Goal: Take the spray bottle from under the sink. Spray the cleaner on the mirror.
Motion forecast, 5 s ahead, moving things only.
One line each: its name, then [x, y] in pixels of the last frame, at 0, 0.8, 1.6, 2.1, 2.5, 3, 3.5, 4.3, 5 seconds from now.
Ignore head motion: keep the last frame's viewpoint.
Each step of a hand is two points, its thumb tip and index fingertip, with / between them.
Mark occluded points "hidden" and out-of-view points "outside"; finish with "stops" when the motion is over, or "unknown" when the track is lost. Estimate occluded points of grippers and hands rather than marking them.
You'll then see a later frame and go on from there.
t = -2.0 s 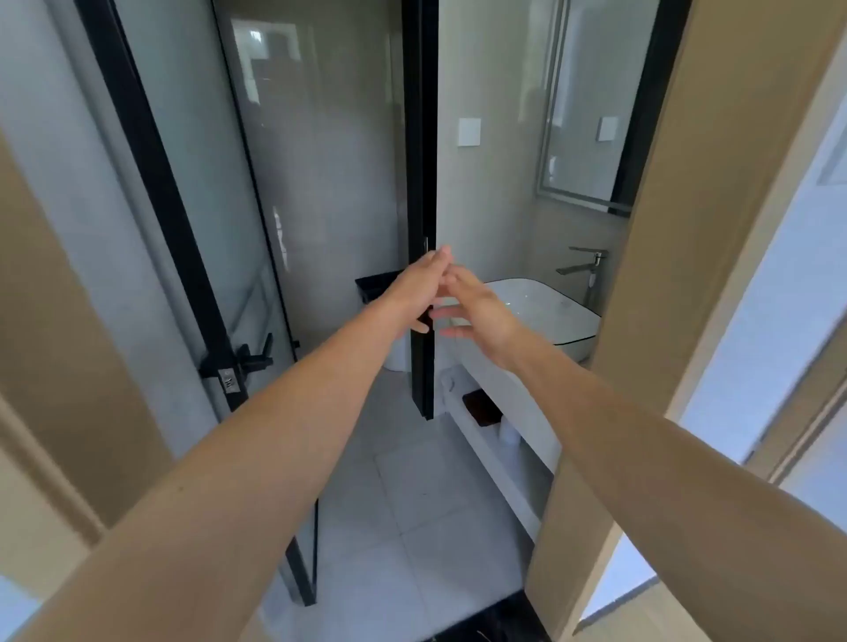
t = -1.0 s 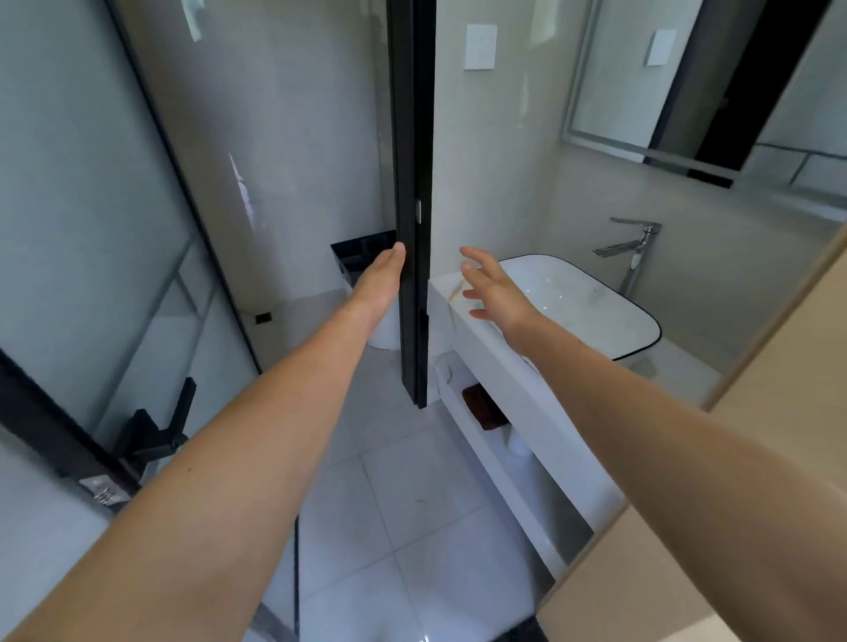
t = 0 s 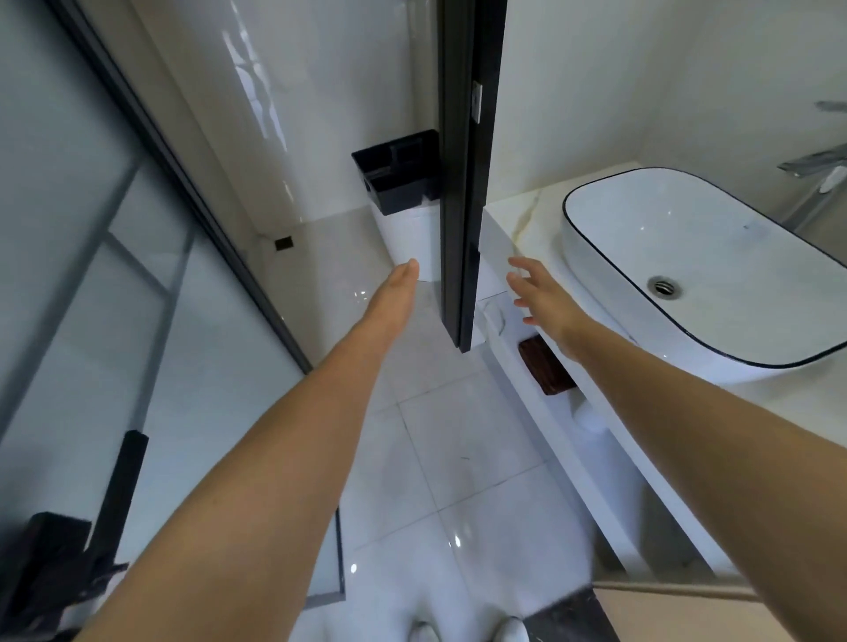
white spray bottle with green trigger: [589, 414] [589, 414] [589, 414] [589, 414] [597, 413] [549, 415] [466, 390] [445, 217] outside
left hand: [414, 260]/[412, 262] [439, 348]/[437, 342] [515, 386]/[514, 368] [579, 400]/[584, 387] [585, 405]/[592, 394] [547, 401]/[549, 393] [463, 383]/[460, 374] [458, 238]/[436, 204] outside
right hand: [512, 271]/[508, 262] [488, 367]/[490, 355] [536, 412]/[535, 406] [615, 424]/[625, 419] [588, 406]/[620, 406] [558, 406]/[565, 407] [471, 378]/[473, 375] [444, 209]/[438, 196] outside

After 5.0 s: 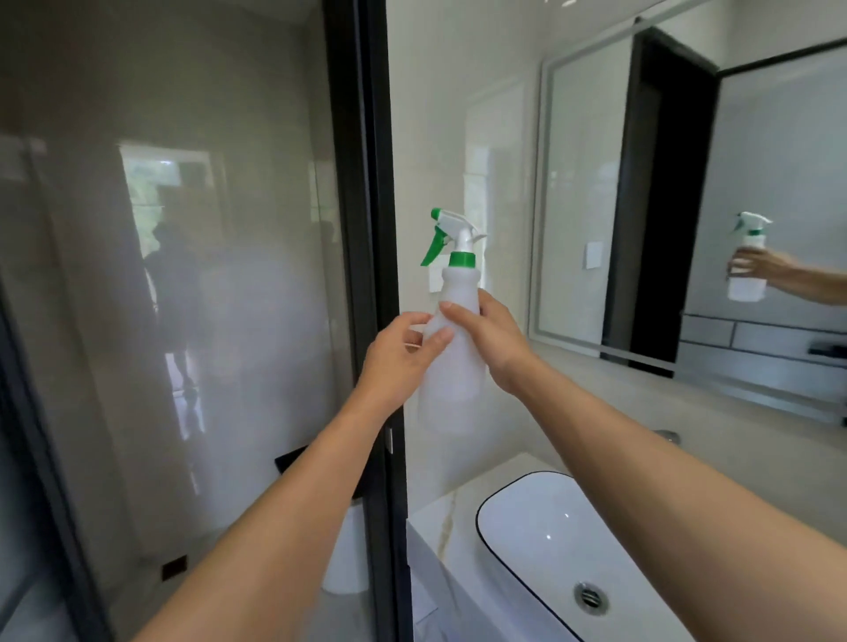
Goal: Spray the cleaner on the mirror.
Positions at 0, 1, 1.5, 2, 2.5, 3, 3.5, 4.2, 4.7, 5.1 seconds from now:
white spray bottle with green trigger: [457, 331] [597, 287] [683, 288] [707, 275] [662, 229] [630, 218] [699, 307] [831, 476] [760, 437] [706, 421]
left hand: [449, 326]/[435, 318] [587, 193]/[589, 202] [694, 173]/[699, 199] [718, 170]/[719, 195] [705, 179]/[688, 161] [673, 178]/[658, 164] [746, 284]/[746, 262] outside [820, 429]/[826, 399] [753, 412]/[758, 388]
right hand: [441, 302]/[445, 300] [597, 267]/[592, 265] [686, 266]/[692, 258] [708, 248]/[718, 237] [652, 215]/[700, 196] [609, 251]/[653, 214] [667, 331]/[725, 318] [763, 479]/outside [708, 451]/[784, 458] [666, 440]/[731, 442]

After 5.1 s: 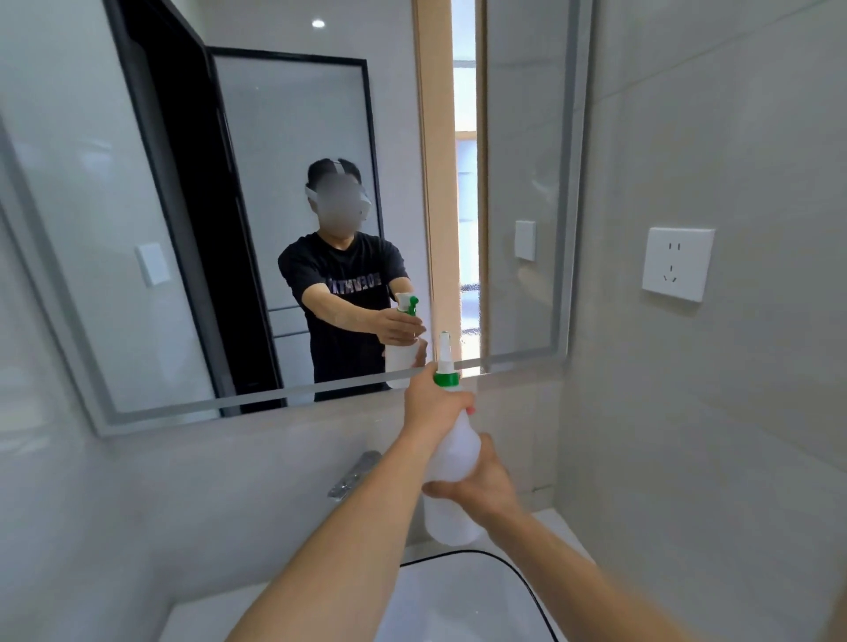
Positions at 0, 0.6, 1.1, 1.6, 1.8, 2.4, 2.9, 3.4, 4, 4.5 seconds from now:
white spray bottle with green trigger: [451, 442] [388, 447] [338, 466] [251, 522] [202, 545] [87, 564] [84, 484] [162, 423] [337, 377] [444, 350]
left hand: [475, 406]/[461, 378] [404, 405]/[390, 385] [361, 417]/[336, 389] [269, 468]/[256, 447] [222, 492]/[199, 470] [97, 497]/[81, 481] [96, 420]/[75, 401] [179, 366]/[160, 342] [358, 330]/[348, 298] [469, 310]/[460, 280]
right hand: [420, 488]/[461, 444] [363, 498]/[403, 445] [308, 524]/[355, 464] [211, 599]/[270, 526] [162, 629]/[228, 544] outside/[124, 559] [31, 578]/[122, 481] [118, 499]/[195, 427] [300, 432]/[358, 385] [410, 399]/[462, 359]

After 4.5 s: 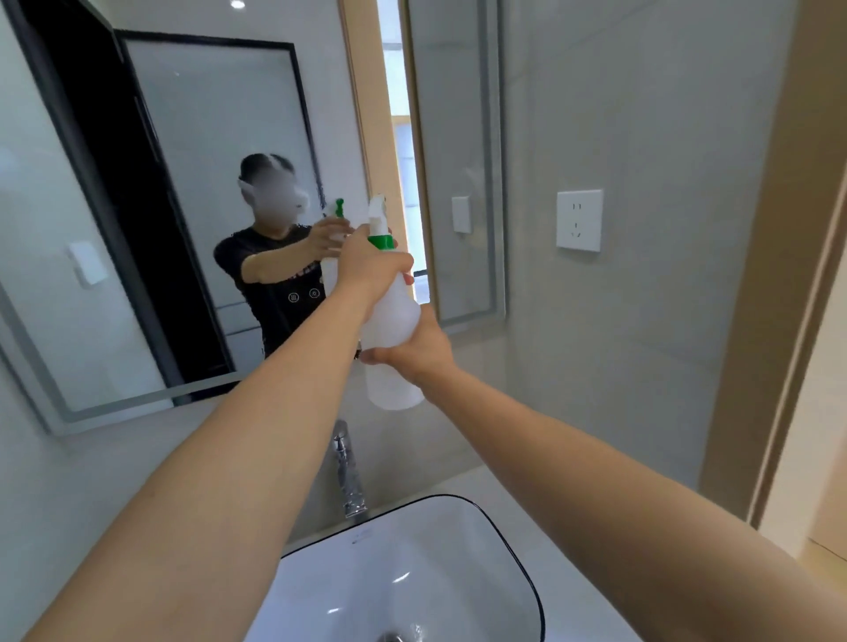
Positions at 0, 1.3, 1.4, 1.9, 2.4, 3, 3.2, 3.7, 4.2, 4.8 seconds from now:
white spray bottle with green trigger: [389, 308] [437, 176] [433, 156] [439, 107] [425, 76] [280, 77] [215, 70] [40, 65] outside outside
left hand: [407, 271]/[397, 246] [456, 128]/[444, 104] [453, 107]/[439, 81] [464, 54]/[442, 22] [443, 15]/outside [286, 10]/outside outside outside outside outside
right hand: [363, 353]/[406, 316] [408, 217]/[448, 183] [404, 197]/[444, 165] [407, 150]/[448, 118] [394, 125]/[433, 85] [261, 135]/[295, 92] [198, 139]/[235, 85] [35, 148]/[78, 83] outside outside/[30, 150]

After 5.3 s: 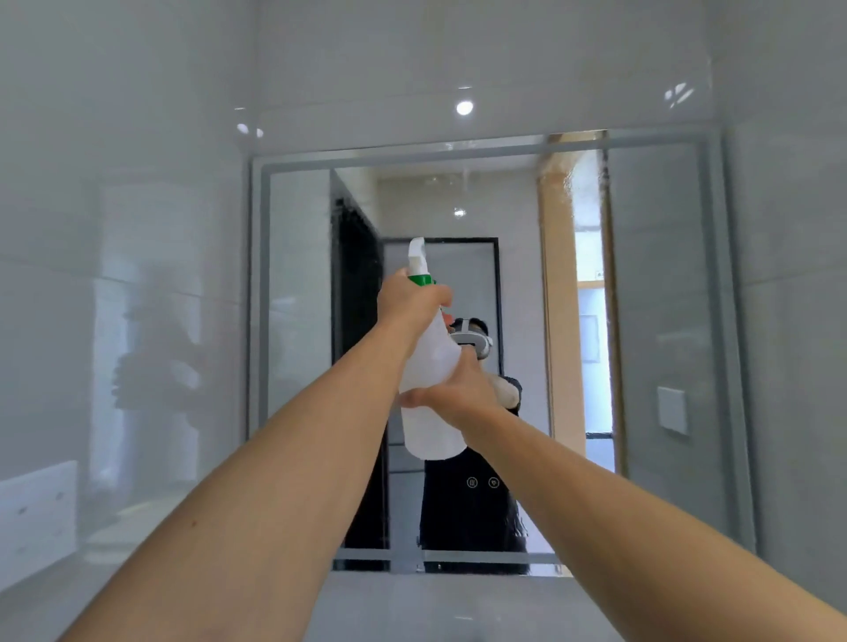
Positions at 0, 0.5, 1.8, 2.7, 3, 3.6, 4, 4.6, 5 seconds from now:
white spray bottle with green trigger: [429, 352] [532, 357] [337, 421] [244, 578] [250, 605] [379, 562] [501, 522] [646, 556] outside
left hand: [447, 304]/[436, 288] [554, 308]/[543, 293] [358, 362]/[349, 349] [264, 523]/[260, 494] [269, 548]/[266, 521] [406, 525]/[400, 494] [527, 480]/[523, 453] [684, 518]/[668, 486] [718, 592]/[702, 569]
right hand: [397, 399]/[439, 359] [501, 400]/[544, 366] [301, 475]/[352, 430] outside/[266, 586] outside/[270, 613] [338, 624]/[398, 570] [466, 572]/[519, 533] [602, 594]/[657, 563] outside

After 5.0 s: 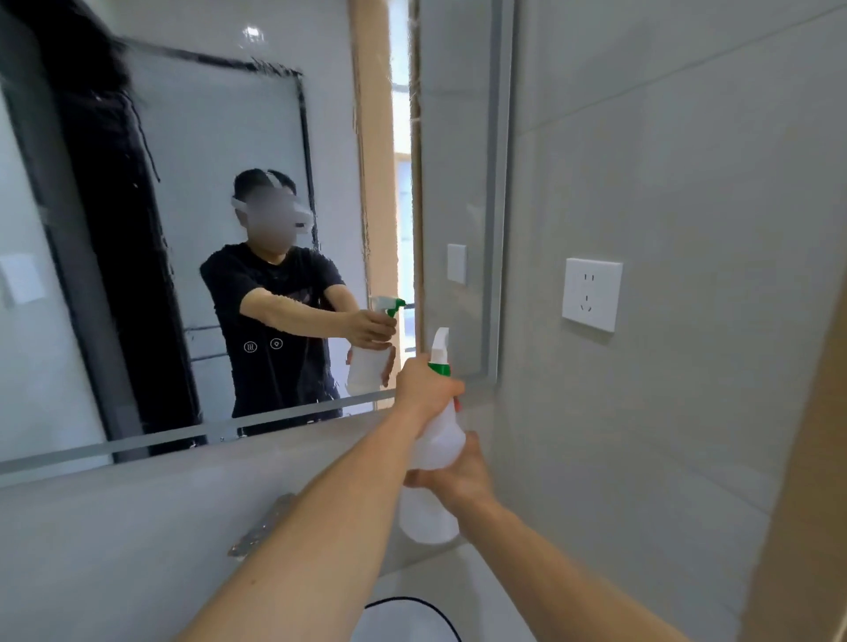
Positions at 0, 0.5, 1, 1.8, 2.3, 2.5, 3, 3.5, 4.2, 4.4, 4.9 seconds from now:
white spray bottle with green trigger: [433, 438] [432, 484] [404, 500] [137, 544] outside outside outside outside [151, 151] [221, 161] [356, 207]
left hand: [460, 396]/[452, 382] [455, 444]/[446, 425] [423, 459]/[413, 434] [143, 490]/[122, 464] outside outside outside outside [164, 74]/[149, 40] [235, 88]/[217, 59] [383, 155]/[369, 125]
right hand: [401, 476]/[446, 442] [404, 530]/[442, 491] [375, 549]/[416, 507] [107, 632]/[172, 538] outside/[5, 604] outside outside outside [110, 222]/[185, 166] [183, 228]/[250, 174] [323, 259]/[375, 217]

